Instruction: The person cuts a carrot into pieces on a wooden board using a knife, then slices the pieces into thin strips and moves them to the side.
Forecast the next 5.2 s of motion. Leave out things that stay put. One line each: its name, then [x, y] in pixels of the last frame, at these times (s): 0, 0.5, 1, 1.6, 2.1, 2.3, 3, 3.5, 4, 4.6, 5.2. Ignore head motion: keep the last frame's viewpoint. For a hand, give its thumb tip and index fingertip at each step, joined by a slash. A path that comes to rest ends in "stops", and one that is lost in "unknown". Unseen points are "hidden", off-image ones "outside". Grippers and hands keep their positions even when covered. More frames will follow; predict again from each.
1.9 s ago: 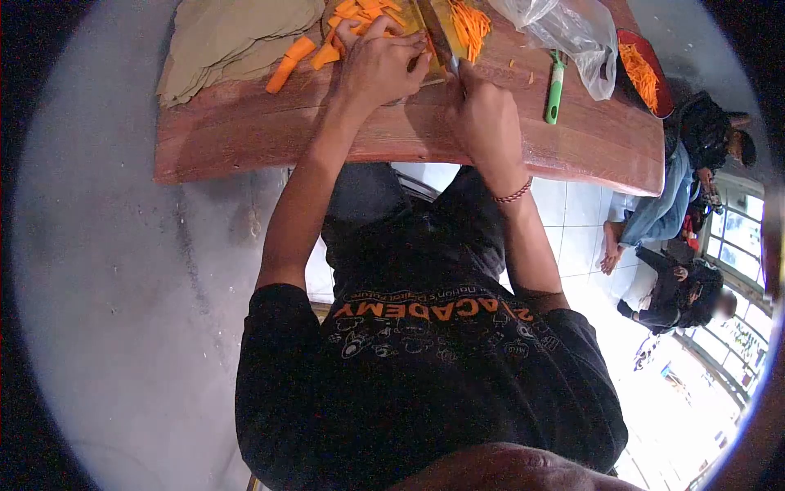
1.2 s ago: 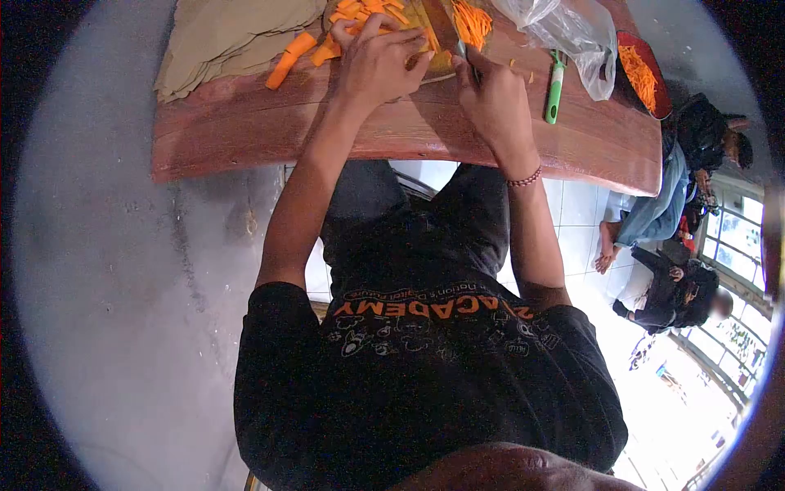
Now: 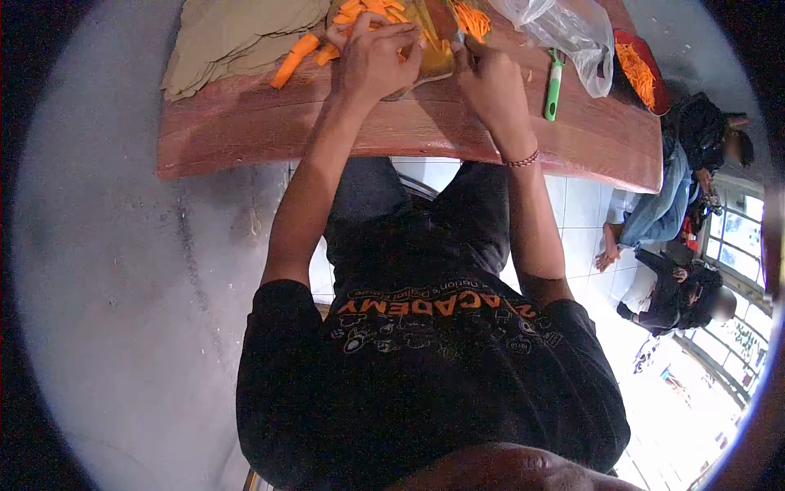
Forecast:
kitchen knife: [454, 34] [478, 34] [477, 48] [474, 50] [473, 53] [472, 52] [474, 54] [476, 55] [478, 52] [469, 50] [457, 41]
carrot slice: [429, 43] [471, 54] hidden hidden hidden hidden hidden hidden hidden hidden hidden
carrot slice: hidden hidden [406, 40] [435, 34] [435, 34] [435, 34] [435, 34] [435, 34] [437, 33] [434, 38] [433, 40]
carrot slice: hidden hidden hidden [383, 62] [383, 62] [383, 63] [418, 30] [428, 25] [432, 32] [431, 37] [431, 39]
left hand: [419, 45]/[416, 31] [382, 51]/[376, 34] [415, 47]/[403, 35] [391, 38]/[381, 27] [380, 63]/[369, 58] [383, 66]/[370, 55] [427, 35]/[418, 26] [434, 24]/[424, 20] [436, 41]/[426, 24] [434, 40]/[424, 34] [435, 42]/[425, 35]
right hand: [455, 54]/[464, 57] [476, 49]/[484, 57] [482, 66]/[480, 70] [482, 69]/[482, 73] [479, 71]/[482, 65] [479, 71]/[480, 67] [481, 71]/[482, 65] [484, 70]/[480, 71] [486, 72]/[483, 74] [481, 68]/[481, 65] [457, 62]/[468, 58]

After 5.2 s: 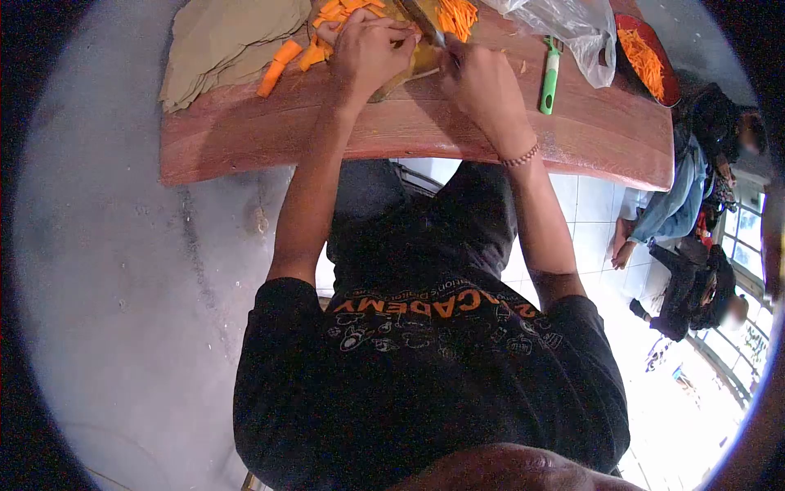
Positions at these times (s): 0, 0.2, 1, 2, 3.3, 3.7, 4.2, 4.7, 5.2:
kitchen knife: [435, 36] [439, 24] [433, 40] [438, 41] [430, 39] [431, 17] [435, 32] [447, 36] [451, 45]
carrot slice: [381, 65] [381, 65] [381, 65] [381, 65] [381, 65] [381, 65] [381, 65] [390, 60] [402, 57]
left hand: [418, 38]/[407, 32] [418, 37]/[406, 28] [415, 39]/[404, 31] [412, 41]/[402, 35] [413, 41]/[402, 37] [415, 42]/[405, 34] [378, 37]/[376, 25] [392, 71]/[378, 61] [376, 53]/[361, 44]
right hand: [436, 58]/[450, 53] [440, 45]/[451, 41] [436, 71]/[452, 63] [448, 69]/[456, 61] [428, 70]/[446, 60] [429, 36]/[445, 39] [437, 50]/[449, 54] [452, 56]/[460, 54] [456, 65]/[462, 67]

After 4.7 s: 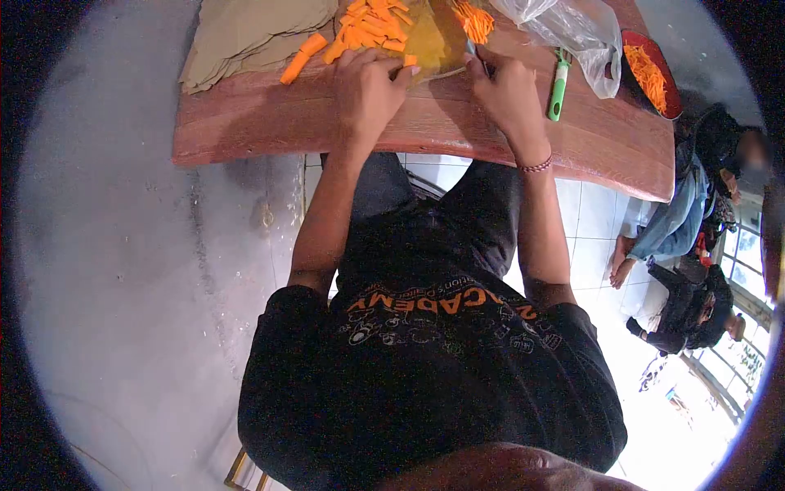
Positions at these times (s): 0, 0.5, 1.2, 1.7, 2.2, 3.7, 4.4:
kitchen knife: [466, 41] [469, 49] [471, 50] [471, 51] [455, 58] [471, 44] [461, 55]
carrot slice: [411, 60] [422, 58] [422, 58] [421, 61] [422, 59] [427, 48] [428, 49]
carrot slice: [394, 45] [398, 47] [416, 50] [420, 57] [422, 57] [426, 46] [428, 47]
left hand: [412, 70]/[399, 60] [397, 53]/[384, 43] [416, 60]/[404, 51] [422, 72]/[406, 52] [421, 71]/[413, 49] [427, 57]/[413, 31] [421, 58]/[421, 46]
right hand: [469, 59]/[476, 58] [473, 68]/[478, 71] [478, 71]/[480, 70] [476, 72]/[479, 73] [460, 77]/[465, 78] [474, 69]/[481, 53] [466, 78]/[470, 75]

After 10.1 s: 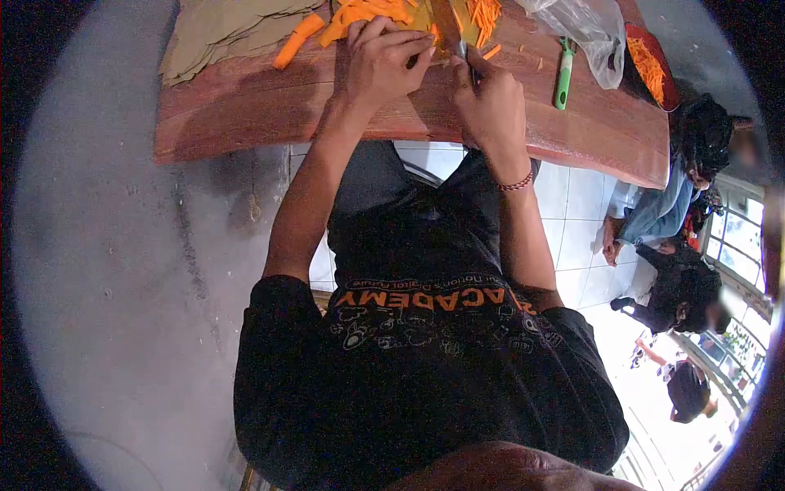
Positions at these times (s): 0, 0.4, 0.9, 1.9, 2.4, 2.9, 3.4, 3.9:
kitchen knife: [456, 43] [456, 42] [451, 48] [471, 53] [466, 55] [484, 34] [470, 60] [486, 34]
left hand: [432, 50]/[429, 38] [429, 48]/[426, 37] [429, 52]/[427, 41] [438, 53]/[430, 38] [425, 32]/[417, 25] [440, 40]/[440, 24] [427, 35]/[423, 24] [426, 39]/[429, 22]
right hand: [460, 65]/[465, 61] [460, 66]/[464, 59] [453, 70]/[462, 76] [478, 75]/[480, 71] [472, 73]/[472, 79] [488, 51]/[491, 57] [478, 77]/[478, 74] [490, 48]/[491, 50]

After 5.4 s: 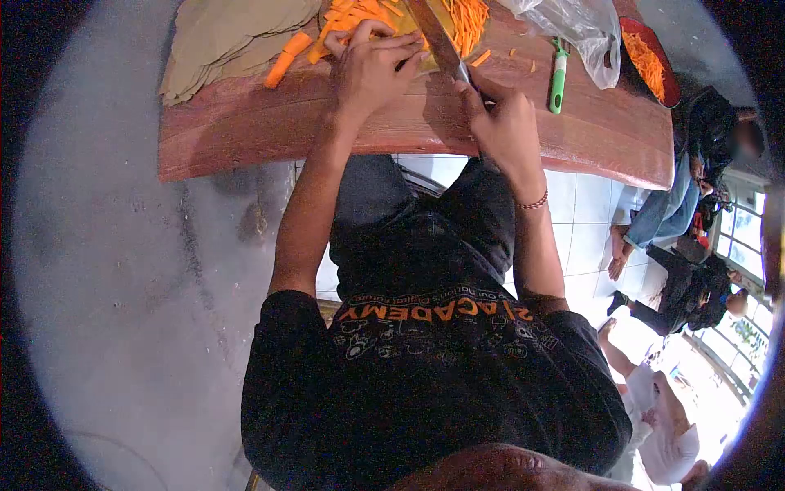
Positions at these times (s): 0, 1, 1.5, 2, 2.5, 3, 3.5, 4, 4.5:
kitchen knife: [454, 65] [441, 51] [464, 19] [462, 33] [451, 50] [450, 53] [442, 55] [453, 24] [458, 38]
left hand: [421, 55]/[418, 43] [417, 60]/[416, 52] [420, 65]/[422, 48] [412, 60]/[407, 50] [415, 62]/[417, 45] [418, 66]/[416, 45] [418, 66]/[416, 51] [417, 69]/[419, 51] [354, 32]/[348, 15]
right hand: [464, 86]/[466, 82] [445, 74]/[451, 67] [462, 37]/[472, 46] [464, 52]/[469, 55] [456, 71]/[460, 70] [456, 73]/[459, 73] [445, 78]/[454, 77] [447, 48]/[461, 55] [457, 55]/[463, 63]

